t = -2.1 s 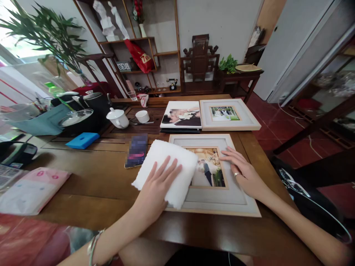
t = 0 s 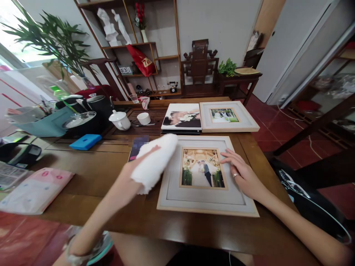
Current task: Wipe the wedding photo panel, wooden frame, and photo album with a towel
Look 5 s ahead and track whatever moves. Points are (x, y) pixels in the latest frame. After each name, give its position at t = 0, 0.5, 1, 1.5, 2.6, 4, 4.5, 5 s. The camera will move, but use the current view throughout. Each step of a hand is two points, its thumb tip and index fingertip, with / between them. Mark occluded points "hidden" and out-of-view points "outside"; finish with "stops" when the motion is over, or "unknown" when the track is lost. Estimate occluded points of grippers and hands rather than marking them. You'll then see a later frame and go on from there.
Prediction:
white towel: hidden (165, 158) (164, 179) (166, 201) (186, 179) (199, 182) (188, 178) (177, 178)
right hand: (231, 170)/(220, 165) (231, 169)/(220, 164) (232, 169)/(216, 158) stops

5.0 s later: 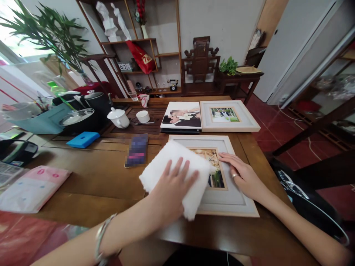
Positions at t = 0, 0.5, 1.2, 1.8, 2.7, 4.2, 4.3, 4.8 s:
white towel: (176, 177) (171, 146) (165, 176) (160, 192) (166, 170) (170, 155) (169, 163) (169, 158)
left hand: (180, 203)/(198, 172) (172, 162)/(185, 141) (152, 199)/(175, 164) (151, 215)/(175, 176) (166, 192)/(180, 161) (177, 169)/(183, 144) (178, 181)/(182, 152) (176, 172)/(181, 147)

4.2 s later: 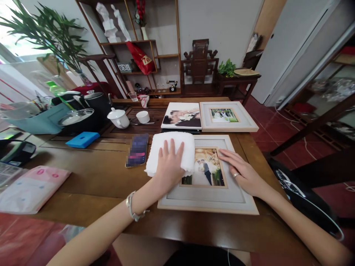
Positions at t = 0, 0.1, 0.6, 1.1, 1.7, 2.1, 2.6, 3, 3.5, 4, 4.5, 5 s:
white towel: (170, 154) (169, 163) (170, 158) (168, 197) (174, 154) (174, 199) (181, 160) (186, 191) (193, 158) (201, 181) (205, 194) (204, 146)
left hand: (177, 168)/(183, 143) (179, 180)/(182, 152) (176, 172)/(181, 146) (182, 223)/(184, 177) (185, 168)/(188, 142) (190, 223)/(192, 178) (197, 177)/(197, 148) (206, 215)/(205, 173) (207, 173)/(206, 145) (216, 191)/(212, 164) (220, 201)/(221, 179) (214, 144)/(222, 136)

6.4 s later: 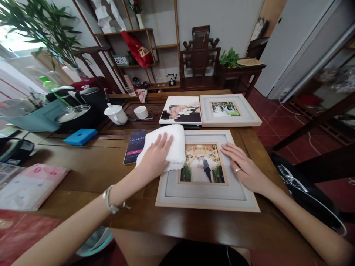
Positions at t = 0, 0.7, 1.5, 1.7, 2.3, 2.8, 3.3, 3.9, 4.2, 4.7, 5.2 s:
white towel: (163, 149) (162, 168) (162, 198) (167, 156) (168, 209) (171, 146) (172, 186) (175, 170) (175, 157) (181, 184) (185, 151)
left hand: (160, 159)/(172, 137) (164, 184)/(174, 153) (175, 224)/(180, 181) (177, 169)/(180, 143) (187, 238)/(190, 187) (181, 158)/(188, 134) (185, 201)/(193, 168) (181, 196)/(203, 172) (184, 172)/(196, 150) (195, 200)/(207, 175) (194, 159)/(200, 138)

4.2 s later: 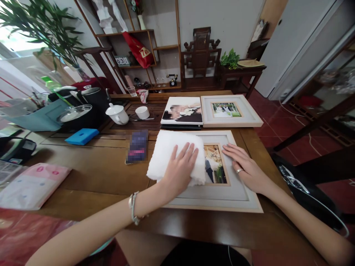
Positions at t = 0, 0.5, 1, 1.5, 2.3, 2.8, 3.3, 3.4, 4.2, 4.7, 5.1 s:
white towel: (177, 157) (182, 185) (186, 151) (196, 181) (207, 186) (221, 216) (193, 157) (192, 154) (198, 146) (229, 146) (195, 143)
left hand: (185, 172)/(198, 150) (197, 200)/(208, 175) (195, 160)/(201, 139) (209, 192)/(214, 168) (222, 184)/(222, 167) (257, 219)/(242, 196) (205, 155)/(209, 144) (203, 149)/(208, 140) (208, 143)/(219, 135) (233, 134)/(238, 131) (206, 136)/(207, 134)
right hand: (233, 162)/(220, 151) (233, 162)/(220, 151) (233, 162)/(220, 151) (233, 162)/(220, 151) (233, 162)/(220, 151) (233, 162)/(220, 151) (233, 163)/(221, 151) (234, 163)/(221, 151) (233, 163)/(221, 152) (233, 164)/(231, 170) (234, 163)/(221, 153)

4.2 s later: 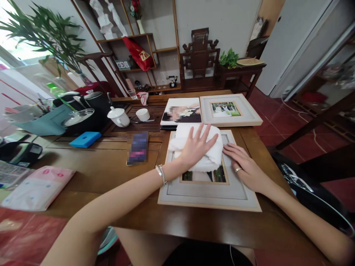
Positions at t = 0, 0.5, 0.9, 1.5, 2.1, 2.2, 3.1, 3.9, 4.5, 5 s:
white towel: (197, 146) (228, 145) (194, 143) (135, 132) (163, 151) (164, 147) (165, 155) (163, 167) (160, 194) (168, 147)
left hand: (207, 143)/(218, 135) (231, 133)/(237, 130) (204, 137)/(206, 134) (123, 129)/(133, 113) (164, 164)/(179, 142) (165, 157)/(179, 137) (169, 160)/(181, 142) (165, 177)/(180, 154) (154, 216)/(183, 181) (169, 159)/(181, 139)
right hand: (232, 162)/(220, 152) (232, 164)/(230, 169) (233, 162)/(220, 152) stops

